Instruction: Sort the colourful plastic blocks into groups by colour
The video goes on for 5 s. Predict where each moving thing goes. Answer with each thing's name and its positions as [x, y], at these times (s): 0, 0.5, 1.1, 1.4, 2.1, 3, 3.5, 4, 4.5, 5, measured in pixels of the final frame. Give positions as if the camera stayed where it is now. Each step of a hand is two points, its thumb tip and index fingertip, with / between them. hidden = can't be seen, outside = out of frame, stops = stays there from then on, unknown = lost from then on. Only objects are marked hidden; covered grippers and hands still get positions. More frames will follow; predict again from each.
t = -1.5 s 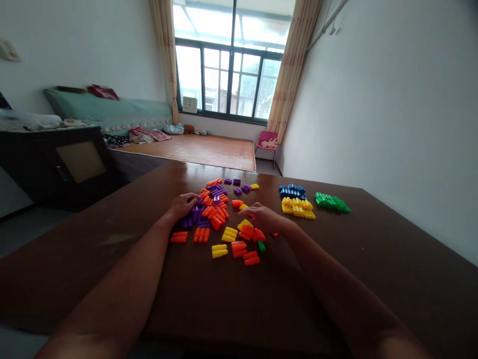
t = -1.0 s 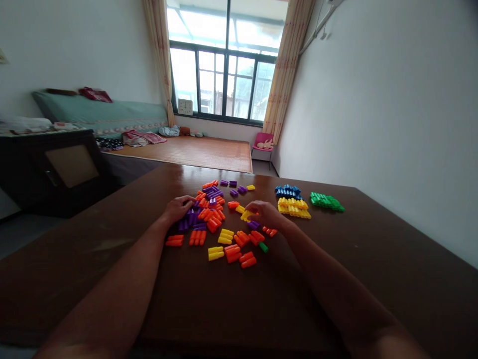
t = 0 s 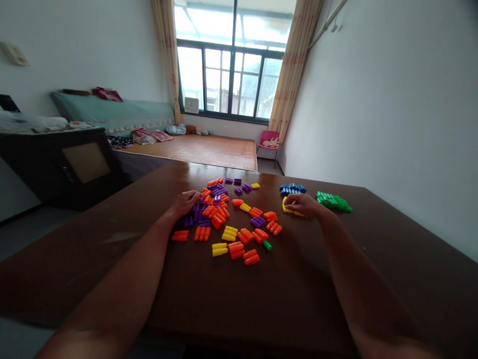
orange plastic block: [270, 216] [287, 226] [292, 227] stops
orange plastic block: [275, 228] [275, 228] [275, 228] [275, 228] [275, 228] [263, 223] [259, 222] [282, 212] [299, 225] [298, 228]
left hand: [201, 194]/[201, 198] [200, 196]/[201, 198] [188, 180]/[192, 186] [243, 200]/[239, 199] [247, 222]/[247, 217] [232, 220]/[231, 210] [215, 211]/[215, 208] stops
right hand: [288, 208]/[288, 208] [283, 223]/[290, 224] [304, 213]/[304, 224] [309, 216]/[306, 223] [303, 216]/[300, 221] [267, 247]/[257, 233] [253, 229]/[249, 222] [278, 219]/[278, 211] [296, 228]/[294, 217] [296, 225]/[296, 215]

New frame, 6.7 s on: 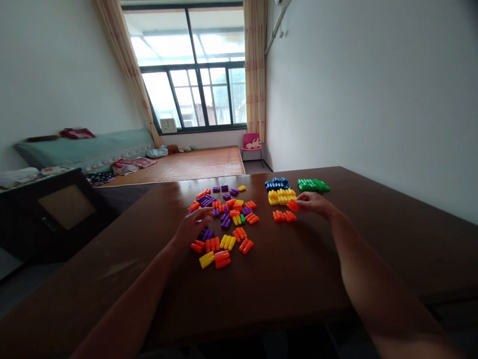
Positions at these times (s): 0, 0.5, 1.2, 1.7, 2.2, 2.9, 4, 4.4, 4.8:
orange plastic block: [240, 234] [240, 234] [240, 234] [240, 234] [240, 234] [239, 236] [233, 218] [247, 218] [289, 207]
left hand: [212, 219]/[213, 211] [211, 220]/[213, 216] [213, 222]/[215, 218] [213, 222]/[216, 219] [212, 222]/[215, 218] [236, 236]/[246, 232] [233, 226]/[238, 214] [241, 233]/[245, 216] [225, 219]/[231, 212]
right hand: [289, 203]/[294, 204] [300, 217]/[296, 209] [280, 218]/[275, 203] [283, 219]/[279, 204] [276, 214]/[272, 203] [252, 220]/[246, 217] [250, 224]/[244, 214] [256, 222]/[252, 207] [294, 210]/[289, 202]

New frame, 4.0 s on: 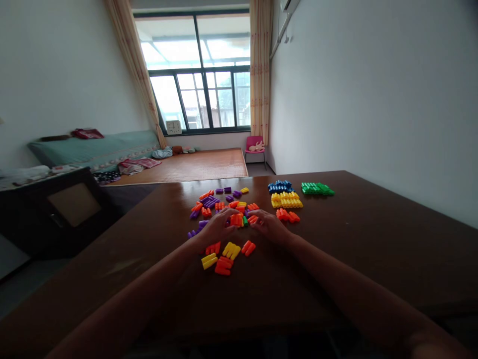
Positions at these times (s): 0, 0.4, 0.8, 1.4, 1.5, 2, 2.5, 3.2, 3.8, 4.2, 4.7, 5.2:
orange plastic block: [236, 220] [250, 221] [293, 211] [291, 213] [292, 213] [292, 214] [293, 215] [293, 215] hidden hidden hidden hidden
orange plastic block: hidden hidden [238, 215] [238, 215] [238, 215] [237, 216] [246, 222] [302, 215] [302, 217] [301, 216] [295, 215] [302, 216]
orange plastic block: hidden hidden hidden hidden hidden hidden hidden [223, 209] [223, 209] [223, 209] [234, 204] [254, 209]
left hand: [236, 228]/[241, 216] [244, 235]/[248, 218] [228, 221]/[234, 214] [227, 220]/[233, 216] [227, 220]/[233, 215] [235, 223]/[239, 224] [242, 225]/[239, 221] [218, 212]/[219, 212] [214, 223]/[218, 218] [219, 214]/[222, 206] [234, 207]/[234, 205] [250, 212]/[247, 209]
right hand: [253, 227]/[247, 216] [259, 225]/[255, 210] [297, 214]/[292, 205] [293, 221]/[288, 210] [293, 221]/[289, 209] [279, 209]/[277, 206] [250, 233]/[244, 214] [306, 220]/[302, 213] [302, 202]/[301, 195] [295, 203]/[293, 197] [293, 204]/[288, 200] [262, 219]/[260, 202]

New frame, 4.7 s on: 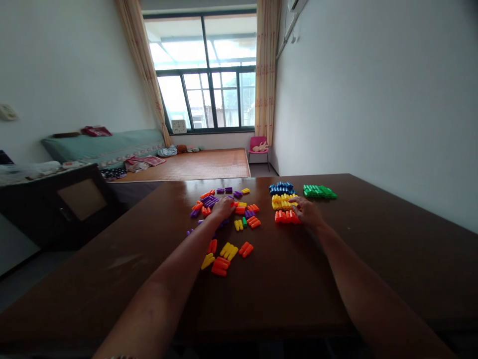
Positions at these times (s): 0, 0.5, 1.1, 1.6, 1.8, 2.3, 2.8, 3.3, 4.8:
orange plastic block: [234, 204] [253, 210] [305, 205] [303, 214] [303, 217] [303, 217] hidden hidden hidden
orange plastic block: [240, 211] [240, 211] [240, 211] [240, 211] [240, 211] [240, 211] [248, 211] [296, 201] [310, 218]
left hand: [235, 207]/[235, 205] [249, 213]/[247, 210] [228, 206]/[229, 204] [229, 209]/[230, 208] [230, 210]/[231, 209] [243, 214]/[245, 211] [246, 219]/[250, 206] [254, 220]/[257, 204] [209, 193]/[207, 194]
right hand: [293, 206]/[289, 202] [262, 221]/[260, 203] [303, 210]/[302, 204] [303, 216]/[300, 208] [303, 203]/[303, 197] [299, 202]/[295, 198] [275, 213]/[271, 205] [298, 210]/[294, 199] [306, 201]/[303, 197]

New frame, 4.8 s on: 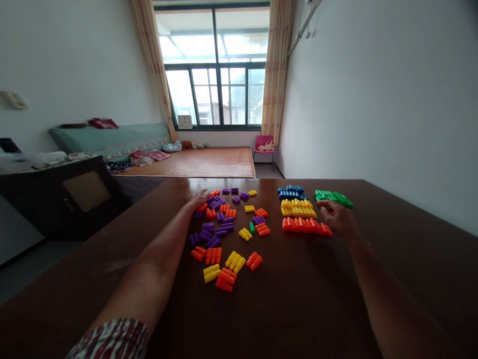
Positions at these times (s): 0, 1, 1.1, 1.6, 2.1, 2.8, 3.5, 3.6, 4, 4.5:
orange plastic block: [263, 229] [263, 229] [263, 229] [263, 229] [263, 229] [274, 238] [298, 241] stops
orange plastic block: [205, 198] [272, 218] [276, 219] [330, 220] [329, 228] stops
orange plastic block: hidden hidden hidden hidden [259, 229] [259, 229] [259, 229] [259, 229] [272, 223] [324, 237]
orange plastic block: hidden hidden hidden hidden [242, 219] [241, 223] [238, 226] [242, 224] [256, 230] [258, 231]
left hand: [215, 194]/[212, 194] [274, 220]/[271, 216] [277, 225]/[273, 216] [259, 213]/[257, 208] [235, 211]/[234, 208] [242, 228]/[243, 217] [238, 233]/[241, 222] [241, 231]/[243, 219] [251, 239]/[259, 224] [259, 244]/[257, 226]
right hand: [322, 209]/[318, 205] [278, 229]/[271, 212] [276, 233]/[268, 215] [328, 223]/[324, 215] [326, 222]/[326, 210] [272, 243]/[264, 232] [293, 236]/[296, 234] [286, 228]/[289, 231] [269, 231]/[267, 215] [322, 240]/[312, 229]

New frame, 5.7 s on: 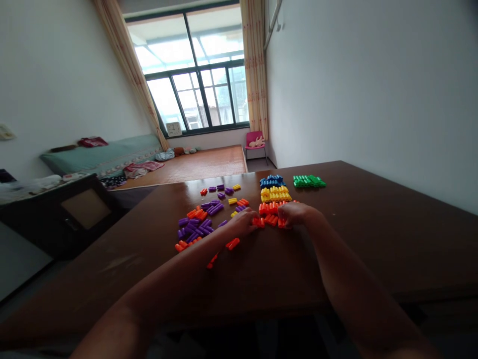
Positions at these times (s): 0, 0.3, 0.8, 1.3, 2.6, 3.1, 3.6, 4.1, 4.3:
orange plastic block: hidden hidden hidden hidden [199, 212] [210, 214] [251, 187] [216, 193] [216, 193]
left hand: [256, 227]/[259, 222] [264, 228]/[270, 216] [260, 225]/[265, 222] [224, 205]/[226, 203] [203, 211]/[205, 207] [225, 218]/[231, 210] [220, 211]/[225, 204] [211, 205]/[214, 201] [211, 205]/[214, 201]
right hand: [288, 229]/[284, 223] [291, 226]/[285, 220] [294, 224]/[285, 219] [271, 207]/[272, 207] [238, 227]/[229, 224] [234, 224]/[229, 206] [271, 193]/[271, 183] [277, 193]/[275, 192] [271, 194]/[268, 193]

